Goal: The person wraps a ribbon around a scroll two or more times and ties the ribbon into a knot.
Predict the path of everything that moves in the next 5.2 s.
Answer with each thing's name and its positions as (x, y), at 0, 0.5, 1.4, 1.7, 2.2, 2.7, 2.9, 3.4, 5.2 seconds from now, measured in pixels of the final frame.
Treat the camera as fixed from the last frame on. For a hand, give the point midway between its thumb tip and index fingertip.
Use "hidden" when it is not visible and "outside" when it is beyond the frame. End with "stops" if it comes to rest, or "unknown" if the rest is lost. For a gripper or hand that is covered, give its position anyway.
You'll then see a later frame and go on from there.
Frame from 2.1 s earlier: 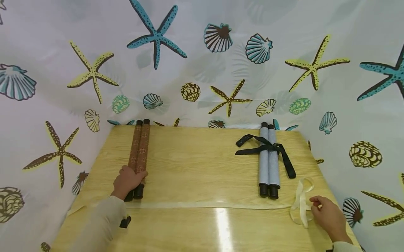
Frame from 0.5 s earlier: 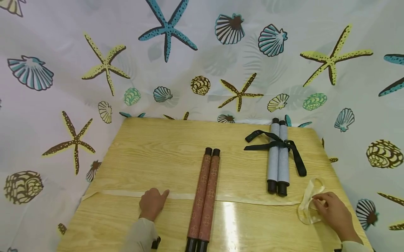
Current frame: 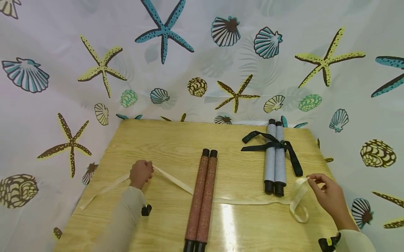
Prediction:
cream ribbon: (218, 201) (217, 200) (215, 196) (214, 197) (213, 198) (212, 198) (213, 199) (214, 114) (206, 184)
left hand: (155, 164) (132, 123) (167, 82) (196, 91) (205, 105) (200, 112) (208, 106) (161, 102) (197, 176)
right hand: (303, 175) (285, 149) (229, 96) (205, 106) (203, 98) (212, 113) (210, 110) (250, 106) (219, 183)

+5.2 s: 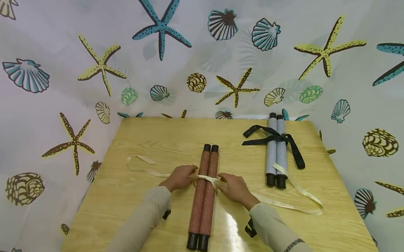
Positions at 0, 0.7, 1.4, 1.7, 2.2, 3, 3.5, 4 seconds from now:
left hand: (198, 172) (185, 176) (185, 162) (188, 159) (190, 158) (187, 163) (191, 164) (196, 168)
right hand: (220, 178) (231, 189) (237, 190) (242, 185) (241, 167) (245, 171) (270, 162) unknown

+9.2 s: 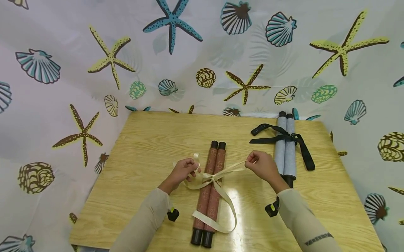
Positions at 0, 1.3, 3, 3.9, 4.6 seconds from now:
reddish-brown scroll: (210, 190) (210, 190) (210, 190) (213, 185) (232, 161)
cream ribbon: (213, 178) (213, 178) (216, 174) (216, 174) (234, 149)
left hand: (199, 164) (196, 164) (201, 191) (209, 210) (227, 186)
right hand: (245, 161) (261, 172) (220, 200) (218, 206) (236, 183)

